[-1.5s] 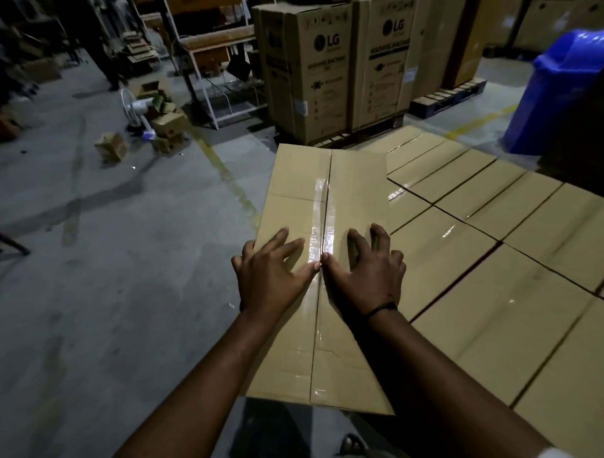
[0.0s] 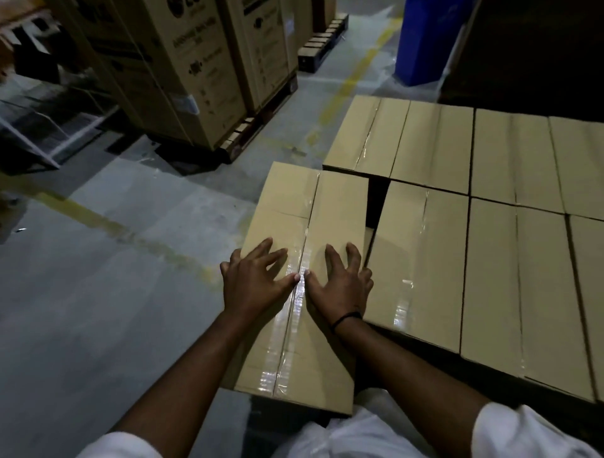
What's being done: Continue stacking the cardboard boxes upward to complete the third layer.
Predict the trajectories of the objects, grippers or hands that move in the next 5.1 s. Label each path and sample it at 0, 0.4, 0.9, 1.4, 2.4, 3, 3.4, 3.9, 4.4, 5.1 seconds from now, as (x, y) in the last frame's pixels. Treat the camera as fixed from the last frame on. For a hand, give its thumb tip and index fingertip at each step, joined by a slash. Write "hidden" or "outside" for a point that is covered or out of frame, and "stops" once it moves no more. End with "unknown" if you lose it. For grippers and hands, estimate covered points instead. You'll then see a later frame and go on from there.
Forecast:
taped brown cardboard box: (300, 276) (313, 255) (330, 252) (328, 252) (333, 233) stops
left hand: (301, 272)/(283, 248) (308, 242)/(299, 220) (308, 255)/(313, 233) (287, 302)/(306, 264) (285, 298)/(306, 264) (286, 298)/(307, 266) (286, 299)/(307, 266) (292, 306)/(309, 269) (334, 312)/(347, 271) (396, 415)/(410, 363)
right hand: (309, 271)/(331, 245) (318, 244)/(348, 225) (329, 251)/(352, 235) (302, 300)/(338, 273) (311, 301)/(343, 279) (359, 311)/(347, 280) (359, 309)/(349, 281) (344, 322)/(346, 287) (365, 318)/(384, 285) (466, 444)/(493, 409)

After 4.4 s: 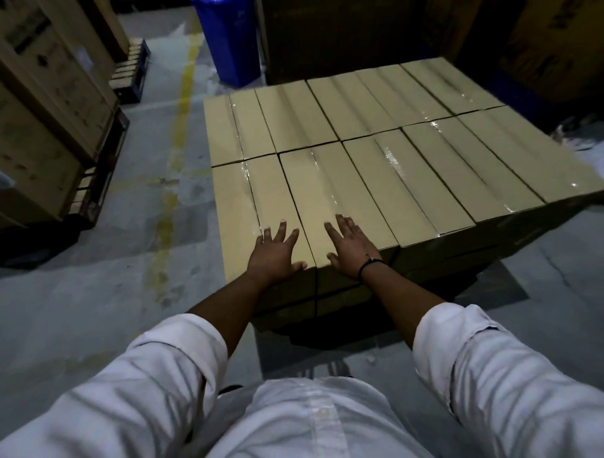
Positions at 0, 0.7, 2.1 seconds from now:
left hand: (306, 264)/(296, 227) (396, 296)/(381, 257) (407, 245)/(401, 231)
right hand: (331, 253)/(330, 219) (441, 281)/(441, 249) (483, 225)/(464, 206)

